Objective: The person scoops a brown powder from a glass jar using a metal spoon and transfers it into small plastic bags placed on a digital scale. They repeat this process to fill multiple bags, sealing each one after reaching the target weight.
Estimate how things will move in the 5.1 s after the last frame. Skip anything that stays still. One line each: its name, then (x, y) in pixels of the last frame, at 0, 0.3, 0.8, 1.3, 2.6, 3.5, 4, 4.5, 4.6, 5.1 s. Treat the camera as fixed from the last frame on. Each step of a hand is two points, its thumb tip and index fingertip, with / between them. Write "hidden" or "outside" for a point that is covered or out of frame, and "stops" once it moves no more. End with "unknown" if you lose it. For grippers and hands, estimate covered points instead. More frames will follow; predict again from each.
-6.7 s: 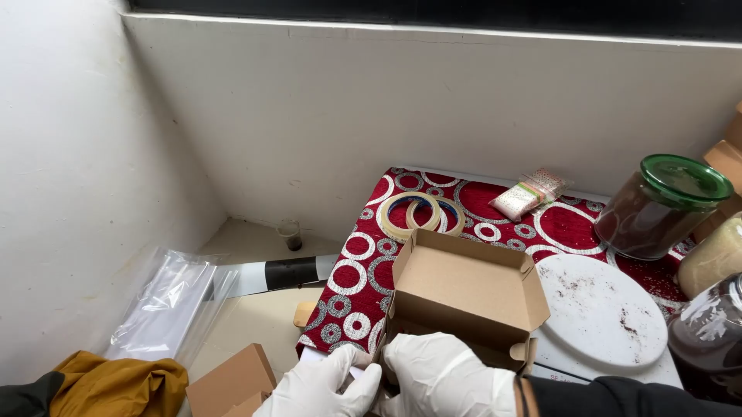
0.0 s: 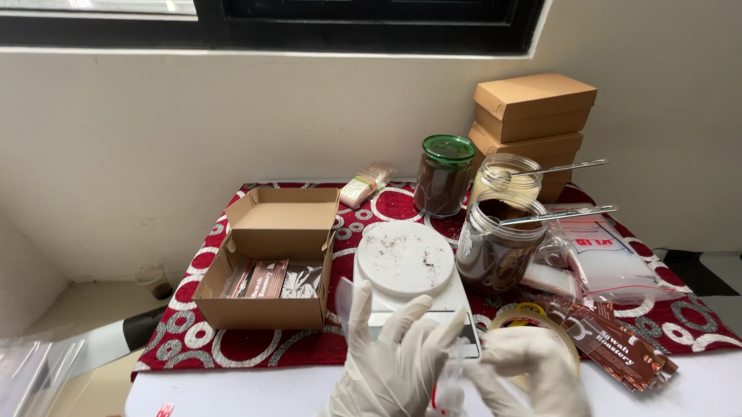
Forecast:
small clear zip bag with red seal: (446, 388) (472, 393) (465, 271) (427, 198) (441, 232) (451, 246) (447, 238) (425, 225) (423, 219) (415, 212)
metal measuring spoon with flat handle: (551, 215) (551, 215) (551, 215) (551, 197) (550, 200) (598, 219) (548, 201) (434, 227) (429, 227) (428, 210)
left hand: (448, 371)/(465, 311) (469, 331)/(496, 308) (486, 298)/(470, 232) (460, 213)/(436, 167) (463, 260)/(440, 194) (487, 273)/(454, 208) (478, 262)/(448, 204) (453, 240)/(431, 192) (445, 234)/(425, 183) (445, 221)/(429, 177)
right hand: (472, 371)/(481, 359) (471, 381)/(465, 354) (605, 259)/(633, 242) (559, 189)/(539, 191) (565, 174)/(534, 192) (645, 198)/(618, 204) (596, 177)/(573, 187) (452, 222)/(442, 218) (441, 248)/(426, 236) (466, 199)/(442, 199)

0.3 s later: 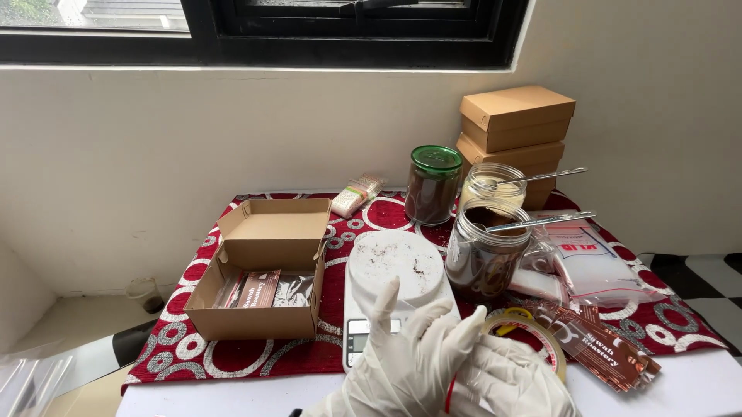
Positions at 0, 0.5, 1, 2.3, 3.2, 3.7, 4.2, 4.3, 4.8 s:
small clear zip bag with red seal: (457, 392) (447, 272) (412, 204) (427, 237) (436, 250) (432, 242) (411, 230) (410, 225) (401, 218)
metal measuring spoon with flat handle: (536, 222) (536, 222) (528, 201) (528, 204) (576, 222) (526, 205) (417, 230) (411, 230) (409, 214)
left hand: (453, 331)/(477, 307) (468, 298)/(452, 235) (442, 217)/(420, 174) (447, 263)/(425, 200) (470, 275)/(439, 214) (462, 265)/(433, 210) (438, 245)/(417, 199) (431, 239)/(411, 190) (429, 226)/(414, 184)
right hand: (457, 380)/(451, 355) (577, 258)/(604, 241) (535, 194)/(517, 196) (541, 179)/(513, 197) (617, 201)/(593, 208) (569, 181)/(548, 191) (433, 225)/(425, 222) (423, 250)/(409, 239) (444, 202)/(423, 203)

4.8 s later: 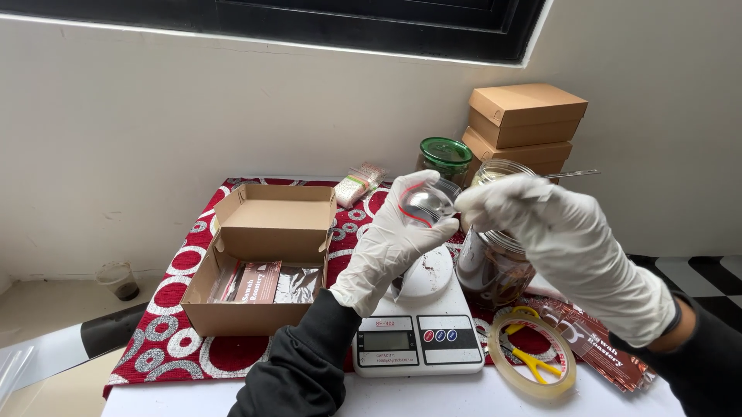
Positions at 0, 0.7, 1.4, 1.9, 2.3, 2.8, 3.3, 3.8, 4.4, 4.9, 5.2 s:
metal measuring spoon with flat handle: (452, 210) (544, 191) (513, 204) (562, 217) (569, 224) (572, 223) (573, 223) (573, 222) (574, 215) (514, 173) (449, 193)
left hand: (453, 222)/(437, 177) (451, 227)/(417, 183) (448, 228)/(414, 182) (459, 232)/(427, 185) stops
right hand: (493, 200)/(466, 199) (542, 157)/(539, 178) (513, 175)/(506, 197) (592, 196)/(566, 206) (602, 204)/(582, 213) (612, 207)/(586, 211) (616, 209)/(590, 212) (617, 208)/(590, 211) (625, 202)/(603, 201) (556, 147)/(535, 155) (468, 180)/(446, 189)

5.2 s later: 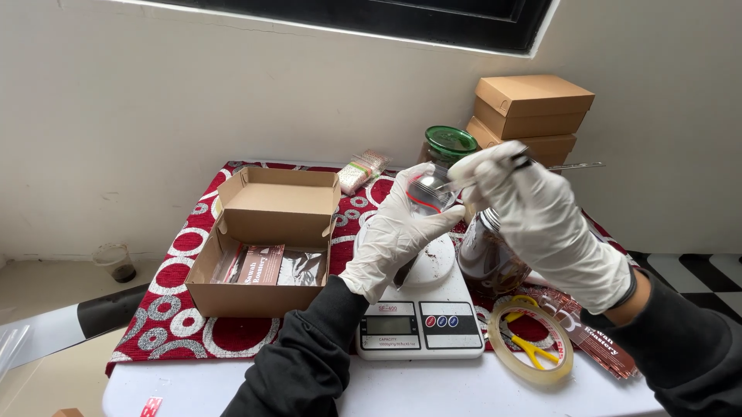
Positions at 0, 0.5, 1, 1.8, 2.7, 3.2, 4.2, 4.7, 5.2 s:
small clear zip bag with red seal: (427, 200) (420, 198) (423, 197) (427, 197) (426, 197) (426, 197) (423, 198) (414, 203) (412, 232)
metal measuring spoon with flat handle: (464, 178) (439, 201) (570, 132) (539, 201) (578, 212) (558, 141) (444, 203) (597, 143) (531, 187)
left hand: (461, 207)/(437, 169) (457, 210)/(429, 163) (452, 203)/(433, 167) (455, 205)/(433, 169) (454, 205)/(433, 169) (457, 211)/(434, 168) (443, 205)/(428, 171) (442, 192)/(434, 163) (417, 179)/(448, 175)
right hand: (485, 165)/(460, 175) (445, 227)/(447, 228) (616, 97)/(578, 116) (554, 163)/(537, 191) (618, 195)/(603, 200) (609, 123)/(604, 132) (471, 212)/(446, 206) (660, 102)/(621, 125) (525, 156)/(527, 178)

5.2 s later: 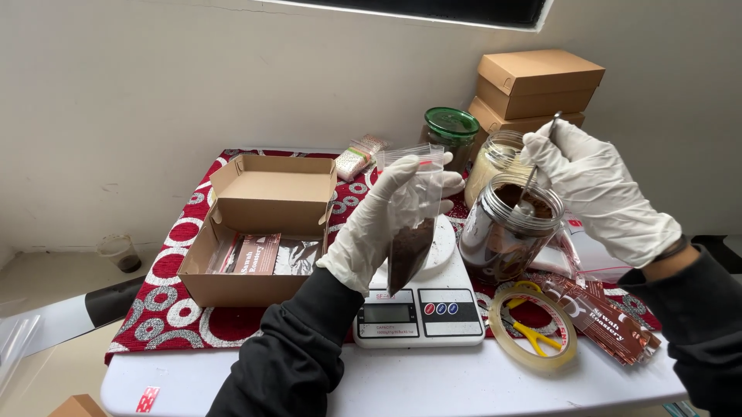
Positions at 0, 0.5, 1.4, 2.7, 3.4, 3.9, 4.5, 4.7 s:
small clear zip bag with red seal: (410, 218) (431, 188) (436, 189) (434, 190) (421, 186) stops
metal measuring spoon with flat handle: (536, 168) (565, 175) (532, 181) (541, 118) (446, 179) (583, 136) (527, 168) (536, 175)
left hand: (413, 162)/(447, 158) (458, 191)/(437, 143) (465, 204)/(430, 149) (465, 203)/(434, 151) (452, 188)/(429, 145) (446, 188)/(425, 151) stops
right hand: (529, 135)/(531, 159) (598, 143)/(569, 160) (550, 146)/(533, 173) (605, 83)/(569, 100) (484, 182)/(451, 178) (627, 79)/(614, 110) (529, 138)/(531, 157) (555, 145)/(539, 161)

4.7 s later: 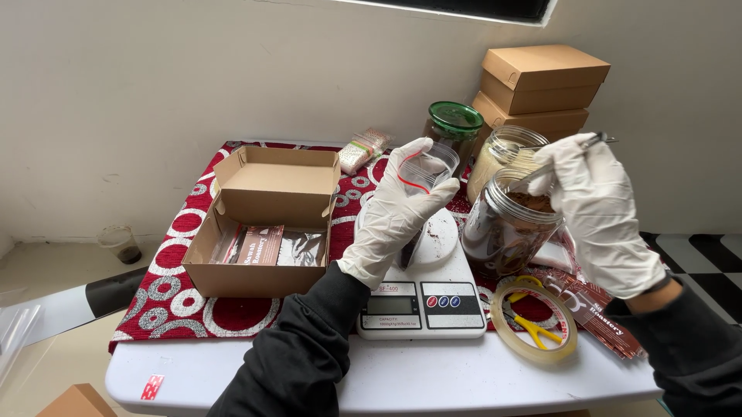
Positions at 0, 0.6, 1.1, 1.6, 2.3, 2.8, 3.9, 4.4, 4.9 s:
small clear zip bag with red seal: (424, 180) (422, 180) (423, 180) (424, 180) (420, 180) (412, 213) (429, 203) (451, 198) (459, 196)
metal measuring spoon with flat handle: (541, 170) (588, 185) (597, 162) (489, 136) (599, 132) (576, 192) stops
left hand: (450, 183)/(429, 145) (449, 183)/(428, 145) (448, 186)/(428, 146) (453, 183)/(432, 147) (447, 178)/(431, 143) (411, 149)/(464, 138) (458, 154)/(483, 139) (464, 238)/(472, 204) (445, 214)/(450, 194)
right hand: (561, 141)/(544, 157) (650, 160)/(616, 173) (663, 143)/(636, 149) (546, 115)/(524, 114) (652, 116)/(624, 122) (608, 201)/(585, 187) (461, 194)/(413, 190) (473, 197)/(479, 201) (424, 244)/(422, 216)

